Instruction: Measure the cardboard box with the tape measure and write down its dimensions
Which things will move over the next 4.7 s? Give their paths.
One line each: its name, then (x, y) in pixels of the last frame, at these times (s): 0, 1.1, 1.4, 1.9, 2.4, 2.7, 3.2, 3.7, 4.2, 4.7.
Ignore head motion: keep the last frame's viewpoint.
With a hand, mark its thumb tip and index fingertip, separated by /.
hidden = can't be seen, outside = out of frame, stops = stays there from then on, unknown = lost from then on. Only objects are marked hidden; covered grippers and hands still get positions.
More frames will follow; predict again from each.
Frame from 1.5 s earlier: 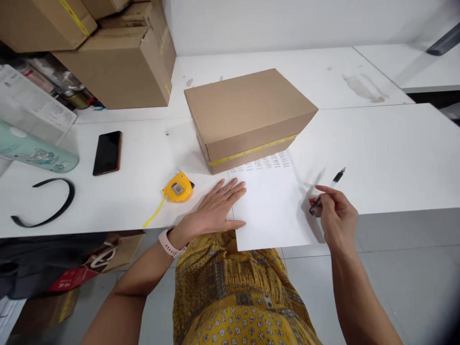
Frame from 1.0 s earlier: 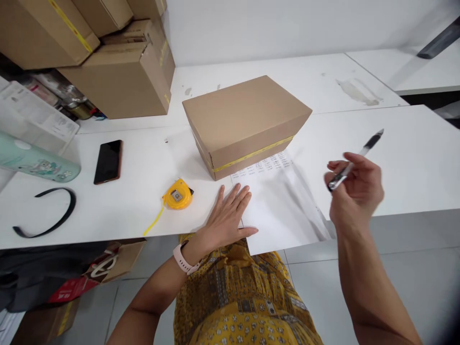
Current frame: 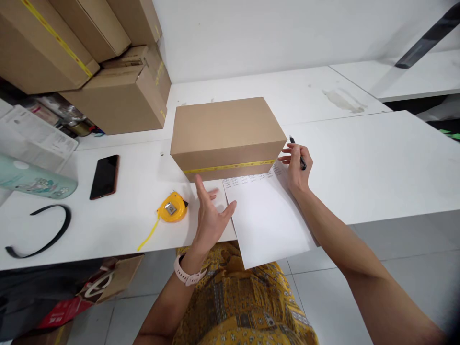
brown cardboard box with yellow tape stripe: (226, 138) (244, 131) stops
black and clear pen: (298, 153) (357, 179) (257, 183) (262, 180) stops
left hand: (233, 200)/(195, 175) (256, 246)/(249, 204) (262, 244)/(251, 204) (246, 222)/(238, 199) (243, 218)/(235, 198) stops
right hand: (296, 144)/(287, 147) (393, 150)/(327, 156) (230, 176)/(237, 186) (234, 180)/(236, 180) (230, 185)/(236, 187) (232, 185)/(240, 189) stops

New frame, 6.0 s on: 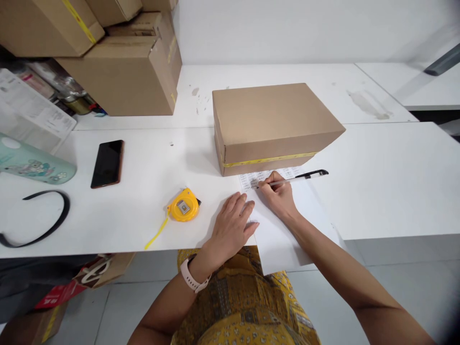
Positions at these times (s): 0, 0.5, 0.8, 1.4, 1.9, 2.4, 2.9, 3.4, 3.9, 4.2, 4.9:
black and clear pen: (291, 179) (334, 177) (316, 171) (285, 182) (285, 182) (286, 182) (286, 182) (286, 183) (287, 182) (303, 180) (352, 198)
right hand: (259, 183)/(267, 188) (300, 165)/(312, 181) (283, 168)/(293, 177) (253, 184)/(262, 190) (253, 184)/(262, 190) (253, 186)/(263, 190) (254, 185)/(263, 191) (255, 185)/(264, 191) (255, 185)/(265, 191) (267, 179)/(275, 186) (365, 188)/(356, 169)

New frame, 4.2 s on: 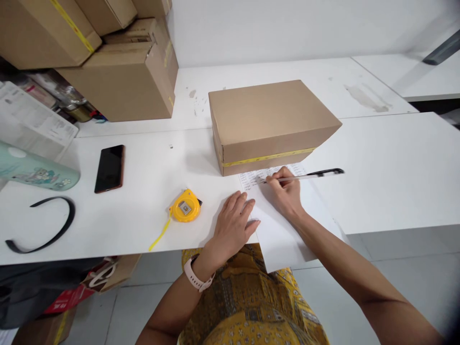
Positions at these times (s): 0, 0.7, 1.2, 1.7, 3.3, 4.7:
black and clear pen: (302, 176) (362, 200) stops
yellow tape measure: (185, 207) (185, 207) (202, 219) (248, 276) (183, 115) (276, 210)
left hand: (258, 220)/(254, 202) (251, 215)/(253, 205) (211, 219)/(200, 202) (253, 288)/(246, 241) (197, 93)/(194, 108) (281, 196)/(261, 180)
right hand: (266, 177)/(275, 183) (365, 182)/(356, 163) (368, 186)/(356, 177) (295, 267)/(294, 263) (306, 93)/(313, 103) (324, 41)/(308, 63)

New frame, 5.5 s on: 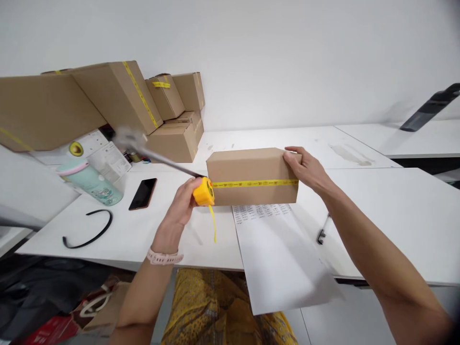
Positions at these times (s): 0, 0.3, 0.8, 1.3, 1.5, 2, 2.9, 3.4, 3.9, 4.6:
brown cardboard box with yellow tape stripe: (252, 177) (253, 169) (246, 162) (247, 160) (247, 160) (246, 162) (246, 173) stops
black and clear pen: (324, 229) (324, 229) (324, 229) (324, 229) (324, 229) (324, 229) (324, 229) (324, 229) (327, 227) (279, 227)
yellow tape measure: (203, 192) (197, 182) (257, 219) (256, 226) (259, 230) (255, 239) (250, 321) (228, 282) (201, 225) (196, 224)
left hand: (203, 179)/(207, 182) (198, 163)/(205, 171) (263, 201)/(261, 210) (262, 209)/(256, 217) (264, 215)/(255, 220) (263, 230)/(258, 225) outside/(261, 309) (232, 294)/(226, 246) (204, 229)/(204, 212) (256, 256)/(250, 233)
right hand: (284, 154)/(285, 151) (277, 138)/(277, 146) (266, 133)/(264, 135) (264, 134)/(251, 134) (264, 136)/(251, 136) (258, 139)/(254, 137) (301, 202)/(303, 197) (271, 245)/(268, 239) (326, 221)/(325, 217) (271, 214)/(260, 218)

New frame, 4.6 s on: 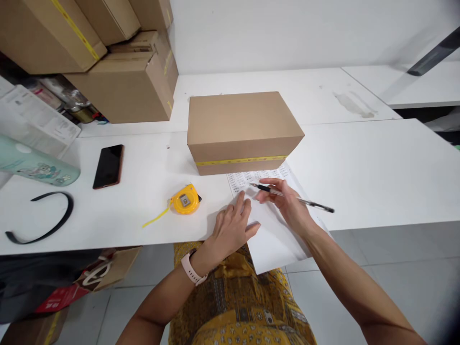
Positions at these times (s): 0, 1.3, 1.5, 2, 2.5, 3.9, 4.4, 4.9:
black and clear pen: (293, 198) (272, 181) (272, 181) (298, 171) hidden (272, 180) stops
right hand: (278, 182)/(262, 186) (245, 185)/(254, 189) (245, 186)/(254, 189) (265, 172)/(277, 178) unknown

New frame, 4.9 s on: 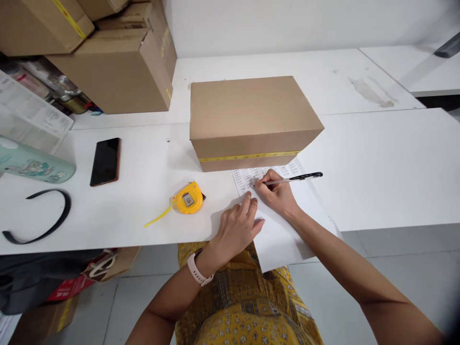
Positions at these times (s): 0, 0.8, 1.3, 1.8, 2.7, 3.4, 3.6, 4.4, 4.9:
black and clear pen: (287, 179) (290, 178) (290, 178) (290, 177) (292, 177) (292, 176) (291, 176) (360, 189) (371, 193)
yellow tape measure: (188, 198) (188, 198) (188, 198) (188, 198) (188, 198) (188, 198) (188, 198) (188, 198) (216, 219)
left hand: (259, 219)/(255, 201) (259, 219)/(255, 201) (259, 219)/(254, 200) (260, 219)/(255, 201) (259, 219)/(255, 201) (259, 219)/(255, 201) (259, 219)/(255, 201) (228, 209)/(230, 203) (224, 223)/(218, 202)
right hand: (254, 182)/(265, 188) (256, 182)/(267, 187) (257, 181)/(267, 187) (258, 181)/(267, 186) (259, 181)/(268, 186) (260, 181)/(268, 185) (260, 181)/(268, 185) (350, 174)/(340, 167) (342, 191)/(332, 183)

